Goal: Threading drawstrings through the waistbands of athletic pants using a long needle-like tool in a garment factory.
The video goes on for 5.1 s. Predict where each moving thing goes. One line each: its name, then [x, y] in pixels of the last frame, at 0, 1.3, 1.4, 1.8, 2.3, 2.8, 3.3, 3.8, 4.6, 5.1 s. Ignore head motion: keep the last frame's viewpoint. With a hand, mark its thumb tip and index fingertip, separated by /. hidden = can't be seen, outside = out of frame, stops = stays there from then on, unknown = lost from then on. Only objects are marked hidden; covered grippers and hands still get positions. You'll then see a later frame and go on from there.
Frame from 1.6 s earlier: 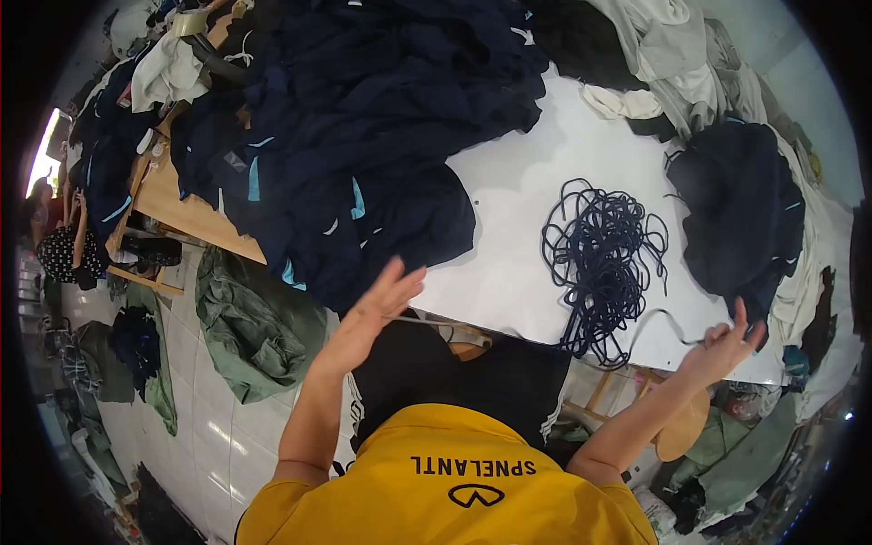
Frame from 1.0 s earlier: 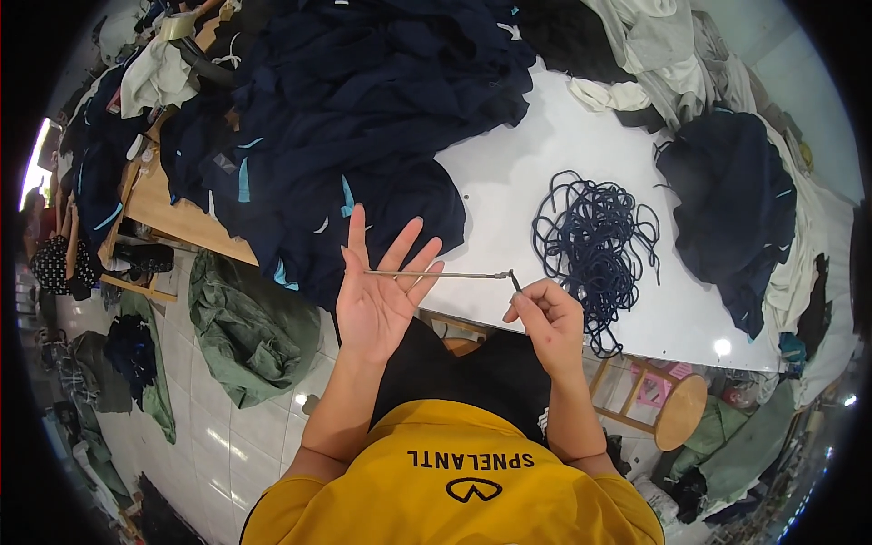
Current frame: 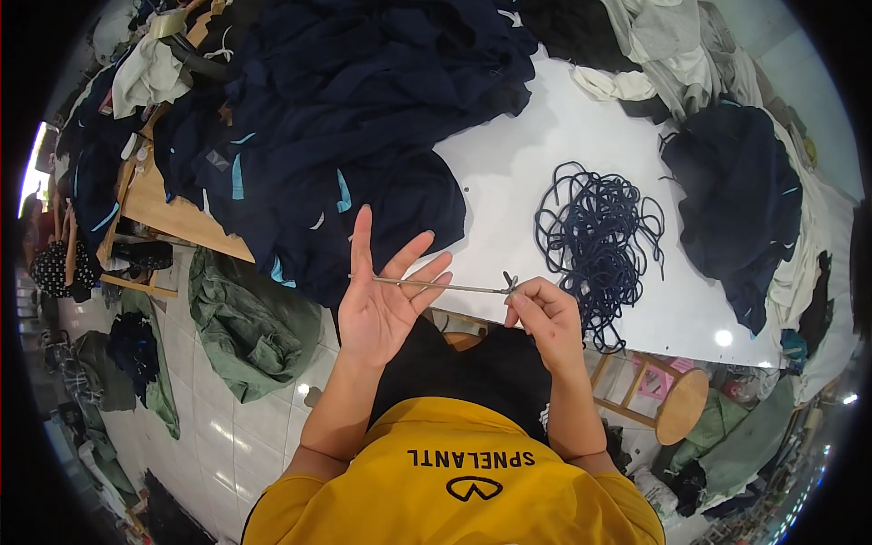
long metal threading needle: [439, 285] [497, 259] [544, 266] [565, 256] [517, 271] [561, 263] [519, 238] [529, 243] [545, 252] [536, 225]
navy athletic pants: [402, 204] [402, 204] [402, 204] [384, 190] [455, 282] [455, 281] [332, 246] [359, 139] [439, 242] [429, 234]
navy drawstring: [511, 283] [535, 322] [536, 324] hidden hidden hidden hidden hidden [535, 331] [532, 320]
left hand: [353, 255]/[364, 212] [392, 237]/[393, 212] [359, 183]/[337, 153] [445, 232]/[432, 232] [450, 407]/[442, 400] [458, 246]/[457, 223] [169, 195]/[199, 148] [153, 224]/[153, 140] [413, 203]/[415, 191] [427, 282]/[424, 255]
right hand: [515, 297]/[507, 305] [519, 294]/[505, 275] [544, 289]/[543, 260] [560, 301]/[570, 273] [500, 286]/[523, 255] [550, 288]/[563, 267] [512, 252]/[517, 255] [450, 299]/[428, 285] [555, 282]/[554, 262] [523, 251]/[525, 249]

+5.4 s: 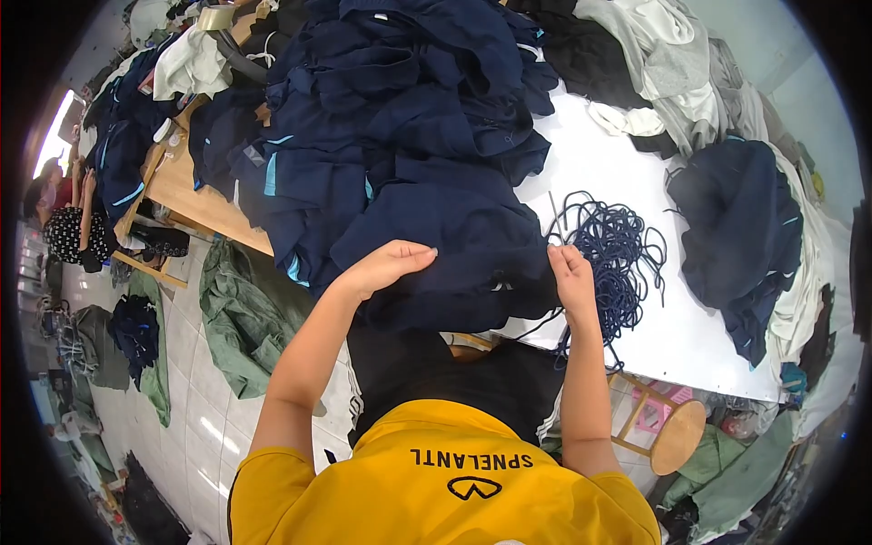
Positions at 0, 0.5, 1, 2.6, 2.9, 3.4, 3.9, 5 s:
long metal threading needle: [557, 223] [597, 224] [524, 299] hidden hidden hidden hidden hidden
navy athletic pants: [450, 248] [458, 251] [460, 249] [465, 259] [479, 262] [450, 257] [448, 263] [452, 245]
left hand: [436, 255]/[441, 266] [453, 288]/[458, 288] [477, 261]/[484, 265] [502, 345]/[448, 314] [475, 318]/[469, 288] [444, 319]/[459, 295] [466, 376]/[462, 358] [506, 344]/[495, 324]
right hand: [549, 249]/[547, 261] [583, 243]/[577, 253] [547, 312]/[542, 303] [559, 293]/[577, 309] [574, 282]/[584, 296] [520, 331]/[538, 336] [501, 363]/[509, 354] [558, 337]/[550, 323]

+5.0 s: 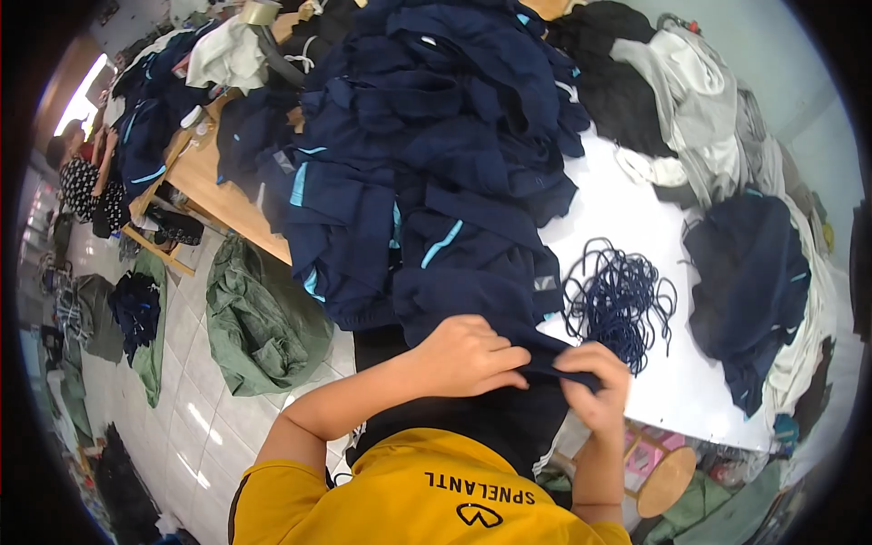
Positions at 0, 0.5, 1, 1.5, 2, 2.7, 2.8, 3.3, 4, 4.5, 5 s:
navy athletic pants: [477, 283] [482, 303] [502, 293] [541, 303] [552, 316] [541, 319] [564, 325] [539, 317] [535, 314] [525, 313] [541, 306]
left hand: [518, 384]/[510, 363] [499, 409]/[482, 397] [385, 276]/[365, 269] [513, 355]/[513, 343] [500, 383]/[497, 373] [492, 288]/[500, 277] [533, 355]/[545, 341] [483, 414]/[487, 407] [482, 408]/[486, 400] [408, 264]/[411, 248] [497, 362]/[507, 347]
right hand: [568, 382]/[563, 368] [571, 392]/[567, 368] [594, 391]/[597, 352] [570, 373]/[575, 359] [583, 411]/[591, 393] [535, 400]/[602, 353] [542, 411]/[620, 369] [573, 420]/[585, 389] [537, 426]/[562, 400] [548, 403]/[585, 341] [578, 391]/[579, 372]

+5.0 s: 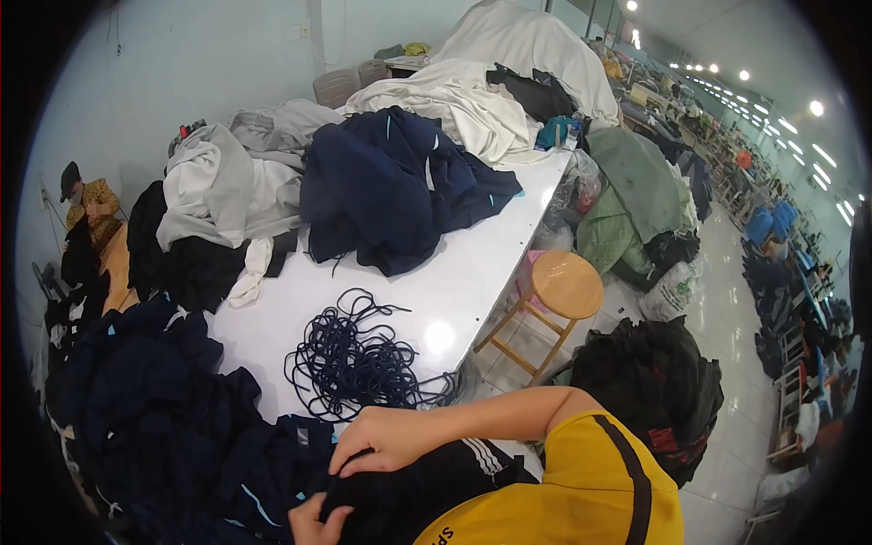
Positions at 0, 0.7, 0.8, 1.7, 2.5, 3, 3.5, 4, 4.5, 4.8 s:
navy athletic pants: [286, 477] [285, 480] [286, 483] [291, 479] [302, 483] [285, 463] [297, 476] [295, 479] [324, 501] [321, 505]
left hand: [345, 507]/[335, 495] [363, 507]/[350, 507] [316, 517]/[304, 517] [348, 525]/[346, 520] [274, 542]/[264, 534] [320, 487]/[311, 484] [383, 533]/[379, 529] [357, 509]/[352, 500] [405, 540]/[404, 531] [414, 518]/[402, 529]
right hand: [352, 476]/[335, 472] [386, 505]/[304, 471] [375, 467]/[300, 439] [356, 477]/[351, 473] [380, 464]/[308, 432] [347, 482]/[328, 478] [394, 500]/[384, 486] [377, 511]/[361, 497] [413, 484]/[410, 473] [411, 494]/[399, 489]

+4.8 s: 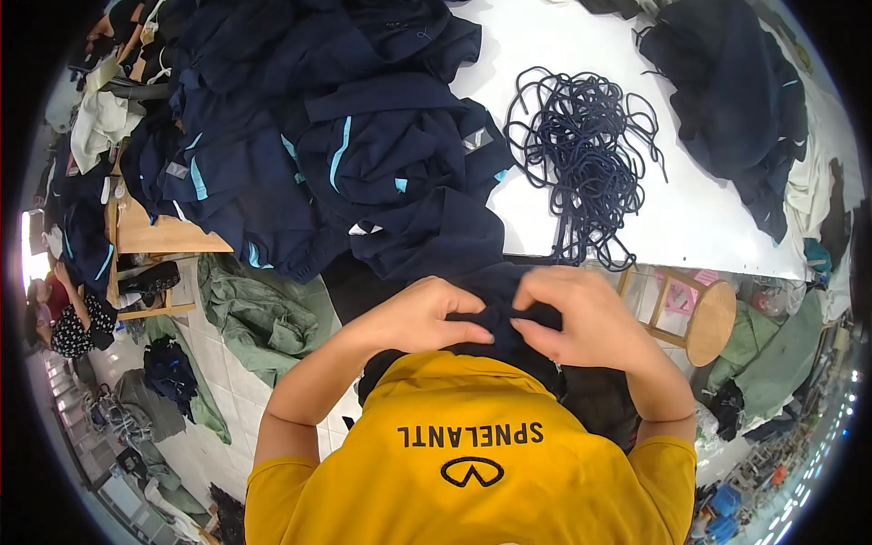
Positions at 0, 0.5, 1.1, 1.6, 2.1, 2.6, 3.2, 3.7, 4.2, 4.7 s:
long metal threading needle: hidden hidden hidden hidden hidden [414, 231] [416, 260] [416, 294] [352, 197] [420, 188]
navy athletic pants: [422, 225] [413, 217] [423, 217] [429, 220] [405, 224] [408, 193] [390, 197] [401, 217] [347, 173] [352, 216]
left hand: [489, 341]/[458, 330] [323, 272]/[312, 264] [474, 308]/[460, 285] [505, 325]/[492, 312] [261, 268]/[256, 249] [465, 255]/[444, 231] [431, 272]/[441, 221] [438, 309]/[439, 287] [358, 203]/[375, 224] [424, 201]/[445, 225]
right hand: [527, 326]/[527, 310] [575, 277]/[572, 201] [587, 288]/[581, 272] [521, 339]/[513, 236] [538, 296]/[555, 218] [521, 284]/[518, 271] [504, 286]/[491, 260] [509, 286]/[501, 283] [493, 296]/[467, 270] [503, 304]/[499, 299]

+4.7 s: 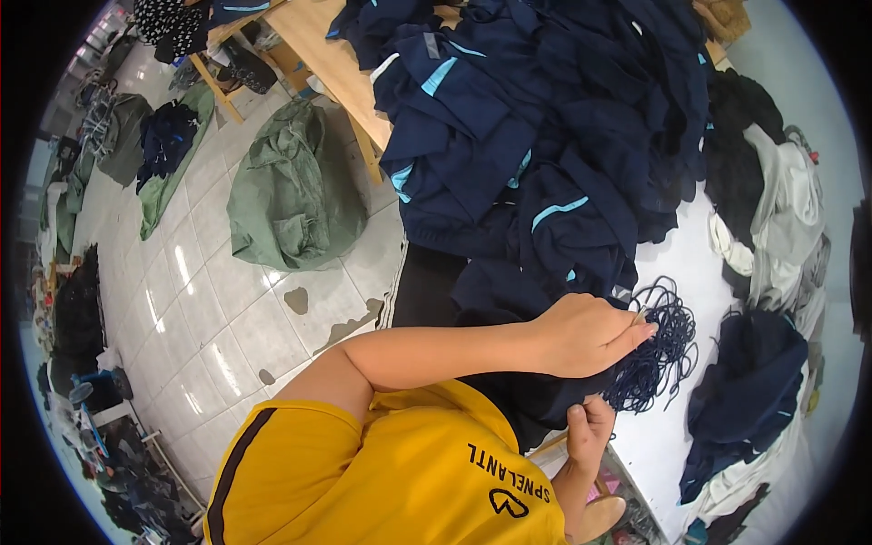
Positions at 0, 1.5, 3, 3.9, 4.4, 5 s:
long metal threading needle: [638, 317] hidden [610, 322] [510, 92] [186, 100] [528, 153]
navy athletic pants: [552, 266] [589, 300] [576, 302] [573, 276] [660, 360] [623, 312]
navy drawstring: hidden hidden hidden hidden [393, 240] [587, 205]
left hand: [644, 331]/[617, 343] [610, 218]/[613, 224] [621, 308]/[643, 297] outside/[481, 5] [159, 76]/[159, 81] [492, 103]/[491, 82]
right hand: [570, 406]/[566, 400] [545, 389]/[546, 378] [598, 376]/[585, 396] [599, 353]/[620, 323] [769, 431]/[788, 415] [617, 313]/[648, 258]

